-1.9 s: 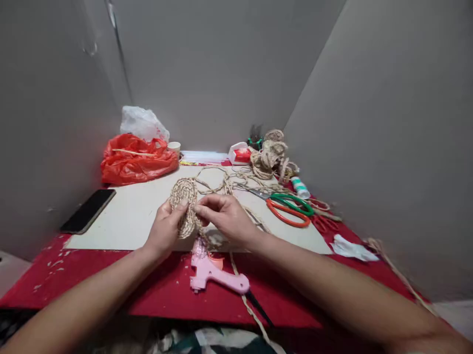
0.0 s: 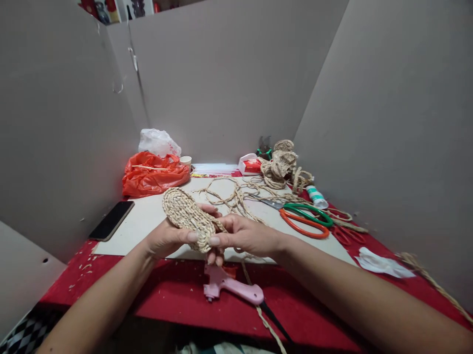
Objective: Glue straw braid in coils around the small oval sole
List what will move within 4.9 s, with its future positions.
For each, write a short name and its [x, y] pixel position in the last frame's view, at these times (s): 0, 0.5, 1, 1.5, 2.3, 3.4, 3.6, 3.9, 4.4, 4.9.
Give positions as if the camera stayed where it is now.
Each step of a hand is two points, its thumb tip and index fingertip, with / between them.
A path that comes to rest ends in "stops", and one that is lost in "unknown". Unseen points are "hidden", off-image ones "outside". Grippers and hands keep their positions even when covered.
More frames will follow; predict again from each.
oval woven straw sole: [189, 218] [178, 211] [162, 200] [144, 193] [147, 194] [191, 165] [197, 165] [184, 195] [181, 195] [199, 210]
long straw braid: [235, 198] [227, 196] [236, 200] [242, 202] hidden [251, 192] stops
left hand: [198, 238]/[212, 213] [196, 220]/[197, 203] [172, 198]/[174, 192] [144, 183]/[141, 186] [153, 186]/[152, 187] [175, 192]/[174, 202] [170, 189]/[166, 205] [186, 196]/[189, 192] [175, 193]/[183, 191] [195, 207]/[202, 200]
right hand: [209, 245]/[208, 254] [215, 233]/[212, 224] unknown

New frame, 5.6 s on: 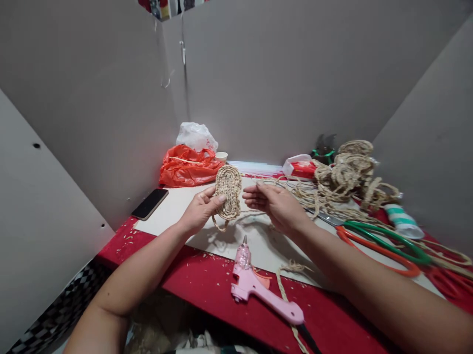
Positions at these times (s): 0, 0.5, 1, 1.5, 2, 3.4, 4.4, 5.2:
oval woven straw sole: [228, 192] [213, 214] [213, 214] [213, 214] [215, 210] [230, 188] [221, 196] [183, 180]
left hand: [228, 198]/[233, 187] [211, 193]/[210, 194] [205, 187]/[206, 201] [211, 196]/[205, 207] [217, 201]/[209, 198] [222, 195]/[226, 175] [235, 211]/[233, 211] [201, 179]/[196, 181]
right hand: [253, 180]/[246, 192] [242, 196]/[242, 202] [248, 190]/[252, 210] [242, 196]/[250, 214] [241, 199]/[248, 214] [224, 218]/[220, 226] [232, 224]/[236, 232] [274, 229]/[264, 208]

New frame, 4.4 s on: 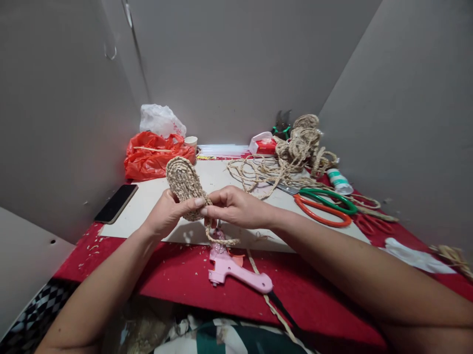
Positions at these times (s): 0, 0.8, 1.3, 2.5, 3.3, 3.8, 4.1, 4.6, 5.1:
oval woven straw sole: [186, 187] [142, 175] [143, 172] [169, 185] [170, 185] [173, 186] [176, 188] stops
pink hot glue gun: [232, 268] [232, 268] [233, 260] [230, 225] [225, 219] [230, 214] stops
left hand: [202, 202]/[201, 202] [162, 172]/[158, 175] [163, 174]/[159, 173] [181, 183]/[182, 182] [181, 185]/[183, 187] stops
right hand: [199, 217]/[205, 223] [240, 213]/[230, 193] [257, 273]/[234, 261] [213, 233]/[212, 236] [213, 227]/[197, 208] [215, 217]/[203, 211] stops

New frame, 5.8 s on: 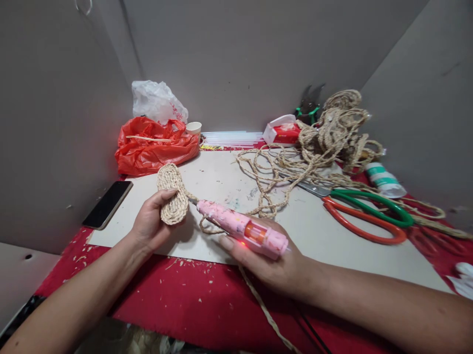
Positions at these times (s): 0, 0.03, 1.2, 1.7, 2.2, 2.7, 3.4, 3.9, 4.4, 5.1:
oval woven straw sole: [173, 194] [172, 194] [173, 191] [172, 191] [172, 190] [172, 190] [173, 191] [165, 187] [127, 186] [138, 192]
pink hot glue gun: [241, 228] [241, 228] [243, 230] [243, 233] [242, 235] [241, 238] [238, 242] [215, 267] [208, 302] [208, 302]
long straw braid: [273, 175] [273, 175] [273, 175] [273, 175] [273, 175] [273, 175] [273, 175] [273, 175] [273, 175] [282, 182]
left hand: [176, 193]/[178, 190] [176, 192]/[178, 190] [178, 189]/[181, 186] [176, 188]/[180, 186] [175, 188]/[178, 185] [174, 188]/[177, 184] [176, 188]/[179, 185] [172, 186]/[172, 183] [143, 193]/[143, 184] [154, 200]/[154, 193]
right hand: [221, 242]/[211, 234] [221, 241]/[212, 235] [224, 245]/[221, 248] [223, 247]/[215, 243] [225, 248]/[220, 250] [223, 253]/[228, 261] [221, 255]/[232, 266] [213, 285]/[232, 283] [210, 221]/[207, 211] [177, 217]/[204, 244]

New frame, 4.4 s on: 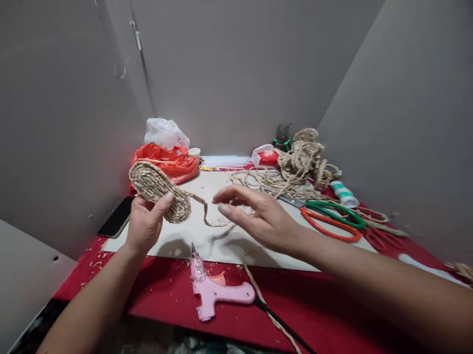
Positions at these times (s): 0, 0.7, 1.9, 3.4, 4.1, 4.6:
oval woven straw sole: [160, 192] [166, 196] [166, 193] [187, 172] [184, 173] [220, 214]
long straw braid: [262, 183] [263, 190] [265, 194] [268, 188] [267, 188] [272, 184]
left hand: [172, 196]/[169, 191] [178, 201]/[176, 197] [177, 190]/[181, 191] [196, 167]/[198, 172] [203, 173]/[203, 165] [192, 187]/[194, 182]
right hand: [217, 212]/[214, 209] [197, 209]/[213, 232] [197, 210]/[194, 237] [221, 203]/[224, 203] [221, 186]/[223, 181] [240, 194]/[240, 182]

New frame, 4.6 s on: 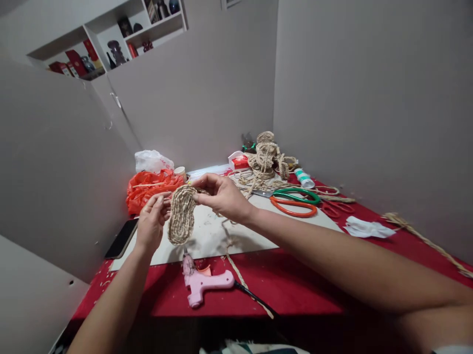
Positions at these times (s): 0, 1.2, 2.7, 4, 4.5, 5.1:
oval woven straw sole: [182, 213] [184, 225] [175, 236] [168, 229] [182, 238] [180, 238]
pink hot glue gun: [203, 282] [203, 282] [203, 282] [235, 198] [221, 216] [216, 221]
long straw braid: [246, 184] [246, 184] [229, 188] [216, 190] stops
left hand: [166, 200]/[170, 196] [149, 202]/[156, 219] [176, 216]/[175, 214] [169, 214]/[167, 210] [185, 223]/[184, 220] [184, 223]/[181, 221]
right hand: [192, 198]/[192, 190] [189, 210]/[188, 205] [191, 218]/[184, 215] [222, 220]/[215, 213] [209, 229]/[211, 234] [207, 231]/[215, 237]

